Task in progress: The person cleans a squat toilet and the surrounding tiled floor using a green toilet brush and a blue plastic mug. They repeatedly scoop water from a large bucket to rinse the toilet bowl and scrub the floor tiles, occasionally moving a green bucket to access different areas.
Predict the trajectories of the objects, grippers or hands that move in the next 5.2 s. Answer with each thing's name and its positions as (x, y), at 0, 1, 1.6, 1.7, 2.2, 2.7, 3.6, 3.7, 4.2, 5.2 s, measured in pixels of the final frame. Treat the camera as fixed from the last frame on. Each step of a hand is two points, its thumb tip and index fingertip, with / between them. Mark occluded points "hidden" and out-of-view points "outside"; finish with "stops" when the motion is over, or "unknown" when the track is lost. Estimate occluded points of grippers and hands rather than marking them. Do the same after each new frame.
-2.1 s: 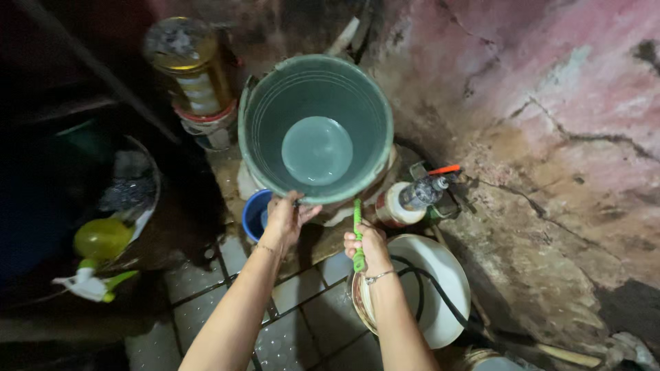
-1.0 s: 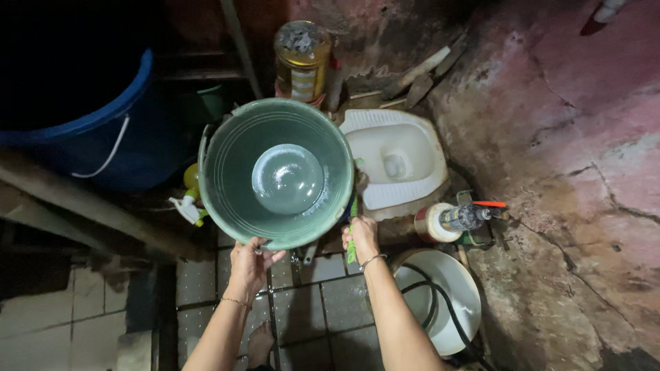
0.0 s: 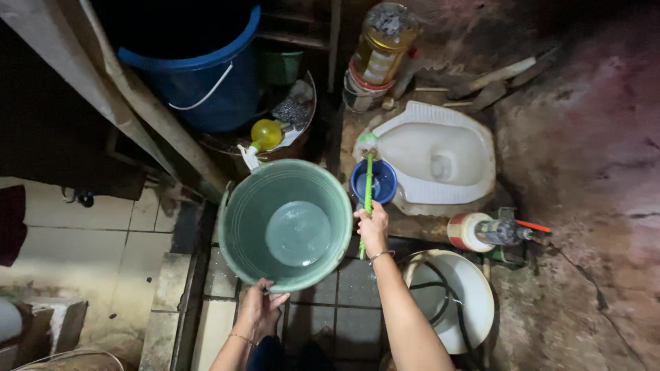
green plastic bucket: (286, 225) (267, 231) (269, 225) stops
green toilet brush: (368, 191) (318, 203) (317, 207) (317, 206) (326, 193) (374, 175) (424, 213) (436, 213) (444, 235) (389, 257)
left hand: (266, 281)/(271, 282) (259, 264)/(254, 263) (257, 253)/(257, 247) (259, 250)/(256, 248) (269, 240)/(265, 241) (351, 214)/(340, 213) (360, 235)/(354, 210) (357, 235)/(353, 213) (374, 235)/(360, 211) (344, 255)/(354, 233)
right hand: (361, 211)/(362, 204) (316, 222)/(322, 211) (315, 225)/(321, 213) (315, 225)/(319, 212) (321, 211)/(325, 200) (369, 191)/(367, 187) (411, 230)/(414, 231) (416, 227)/(419, 229) (423, 254)/(442, 246) (371, 276)/(388, 269)

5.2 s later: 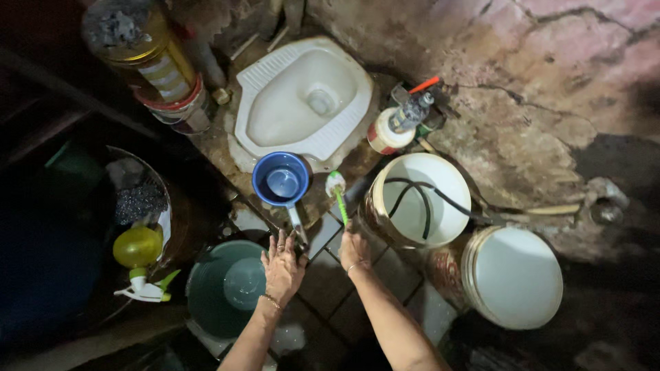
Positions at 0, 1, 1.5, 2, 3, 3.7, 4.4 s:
green toilet brush: (343, 211) (350, 220) (356, 236) (357, 273) (346, 251) (346, 231) (341, 246)
left hand: (305, 258)/(292, 231) (315, 261)/(300, 235) (317, 266)/(304, 239) (329, 311)/(329, 289) (331, 280)/(323, 258) (331, 264)/(326, 246) (334, 274)/(323, 255)
right hand: (346, 242)/(352, 221) (354, 249)/(358, 224) (363, 268)/(366, 243) (361, 290)/(359, 286) (347, 261)/(351, 260) (342, 257)/(346, 245) (347, 275)/(345, 256)

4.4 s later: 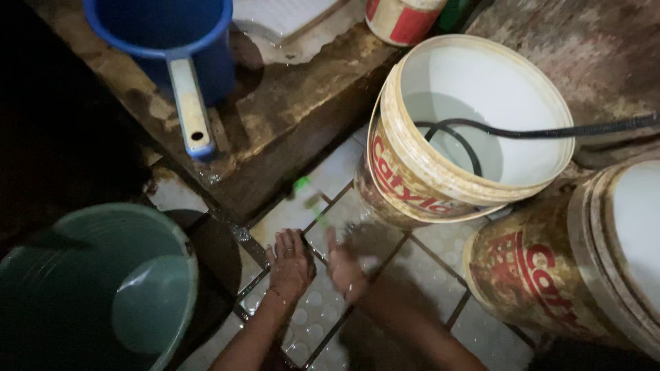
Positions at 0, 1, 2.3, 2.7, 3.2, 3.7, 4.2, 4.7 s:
green toilet brush: (322, 218) (339, 246) (354, 261) (339, 264) (360, 238) (335, 253) (350, 240) (324, 239)
blue plastic mug with pale handle: (165, 29) (165, 29) (165, 29) (165, 29) (165, 29) (208, 24) (293, 252) (249, 271)
left hand: (310, 265)/(291, 232) (327, 278)/(307, 241) (353, 291)/(340, 248) (342, 288)/(331, 249) (136, 89)/(203, 101) (226, 123)/(218, 137) (295, 336)/(289, 327) (274, 320)/(271, 317)
right hand: (332, 268)/(329, 237) (366, 281)/(358, 253) (375, 292)/(370, 262) (361, 294)/(355, 265) (372, 278)/(365, 244) (358, 284)/(353, 258) (365, 268)/(361, 250) (353, 265)/(345, 238)

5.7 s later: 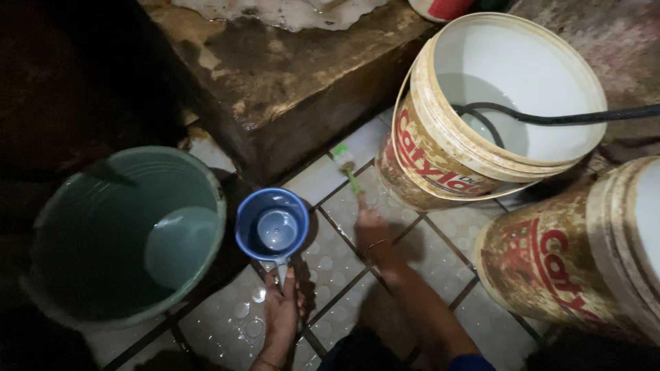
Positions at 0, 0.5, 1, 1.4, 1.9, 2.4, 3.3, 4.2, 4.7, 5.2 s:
green toilet brush: (356, 185) (366, 184) (377, 210) (381, 209) (406, 241) (356, 182) (334, 229) (377, 200) (381, 192) (374, 195)
blue plastic mug with pale handle: (272, 225) (272, 225) (282, 222) (286, 223) (287, 222) (274, 212) (258, 209) (337, 169) (333, 164) (328, 166)
left hand: (290, 272)/(288, 271) (292, 272)/(289, 268) (299, 272)/(296, 270) (301, 275)/(300, 275) (303, 272)/(303, 277) (291, 262)/(292, 262) (273, 262)/(274, 262) (348, 220)/(343, 226) (349, 214)/(339, 210) (346, 212)/(337, 216)
right hand: (362, 217)/(365, 190) (365, 216)/(369, 191) (375, 249)/(379, 224) (384, 247)/(389, 222) (406, 297)/(411, 273) (365, 224)/(367, 191) (359, 265)/(349, 233) (386, 221)/(385, 216) (382, 218)/(382, 210) (376, 225)/(380, 200)

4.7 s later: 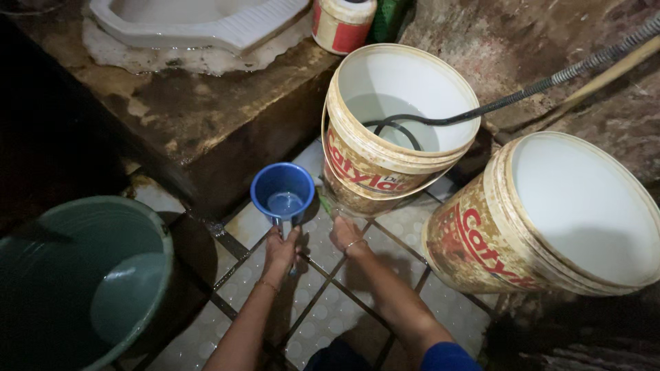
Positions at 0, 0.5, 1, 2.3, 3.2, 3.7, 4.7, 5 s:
green toilet brush: (329, 206) (321, 209) (313, 212) (313, 228) (327, 218) (337, 243) (396, 261) (406, 243)
blue plastic mug with pale handle: (283, 192) (278, 194) (271, 198) (262, 201) (265, 204) stops
left hand: (298, 228)/(290, 228) (296, 228)/(290, 233) (288, 232)/(282, 234) (283, 235)/(278, 239) (286, 237)/(283, 244) stops
right hand: (334, 228)/(334, 222) (327, 234)/(327, 212) (325, 239)/(323, 218) (330, 261)/(335, 251) (342, 246)/(341, 232) (357, 277)/(352, 261) (391, 300)/(389, 281) (394, 271)/(396, 254)

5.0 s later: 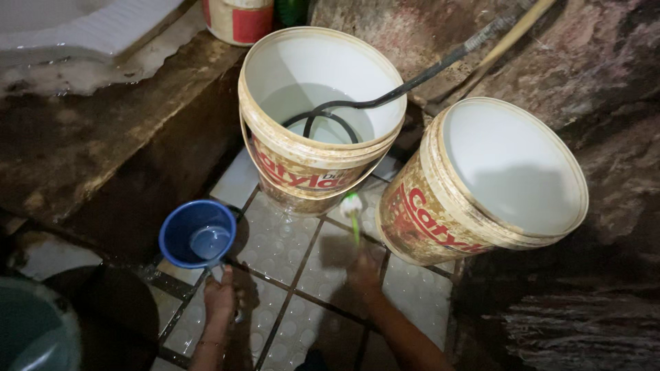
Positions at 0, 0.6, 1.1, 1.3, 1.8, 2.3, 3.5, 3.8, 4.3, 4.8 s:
green toilet brush: (356, 231) (355, 226) (351, 227) (351, 213) (367, 212) (368, 204) (262, 250) (254, 251) (259, 257) (262, 292)
blue plastic mug with pale handle: (198, 235) (237, 226) (241, 232) (247, 234) (271, 230) (262, 239) (190, 261) (184, 266) (156, 292) (138, 299)
left hand: (229, 267)/(227, 275) (269, 264)/(266, 273) (270, 268)/(268, 278) (277, 269)/(277, 278) (305, 261)/(306, 275) (293, 273)/(293, 284) (228, 294)/(231, 303) (219, 303)/(220, 307) (187, 331)/(188, 326) (165, 354)/(168, 352)
right hand: (350, 262)/(350, 244) (346, 232)/(348, 214) (340, 242)/(342, 224) (344, 218)/(348, 199) (359, 223)/(365, 204) (359, 207)/(366, 186) (290, 284)/(280, 251) (284, 278)/(269, 250) (266, 267)/(261, 248) (291, 313)/(281, 300)

